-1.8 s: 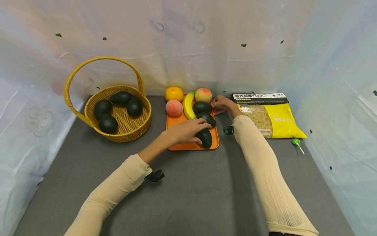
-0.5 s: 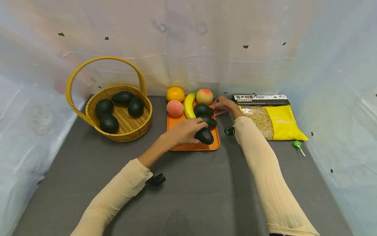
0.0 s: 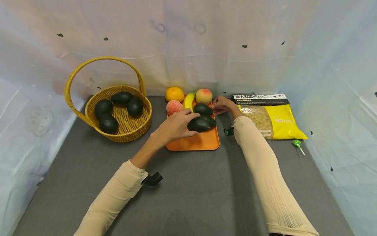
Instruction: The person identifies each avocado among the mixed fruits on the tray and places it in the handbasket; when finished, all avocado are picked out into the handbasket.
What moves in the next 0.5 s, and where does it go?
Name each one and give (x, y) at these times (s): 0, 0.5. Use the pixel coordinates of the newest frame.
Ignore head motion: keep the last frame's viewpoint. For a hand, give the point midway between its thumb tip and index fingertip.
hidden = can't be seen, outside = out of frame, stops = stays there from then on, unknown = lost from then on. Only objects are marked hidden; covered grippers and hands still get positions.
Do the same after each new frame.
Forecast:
dark green avocado: (199, 125) (186, 112)
left hand: (197, 125) (185, 113)

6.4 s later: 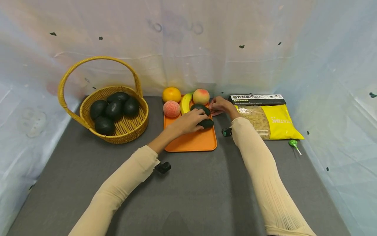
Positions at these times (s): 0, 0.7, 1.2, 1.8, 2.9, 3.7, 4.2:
dark green avocado: (203, 123) (203, 121) (191, 110) (157, 102) (121, 123) stops
left hand: (204, 125) (203, 122) (191, 110) (155, 101) (118, 120) (119, 126) (118, 119)

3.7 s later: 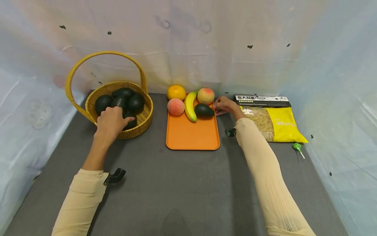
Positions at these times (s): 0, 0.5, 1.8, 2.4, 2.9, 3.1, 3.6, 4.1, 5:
dark green avocado: (204, 111) (204, 111) (204, 111) (204, 111) (206, 111) (205, 111) (206, 112) (207, 109) (169, 97)
left hand: (124, 122) (123, 114) (180, 94) (203, 104) (207, 110) (206, 112) (205, 112) (205, 109) (165, 96)

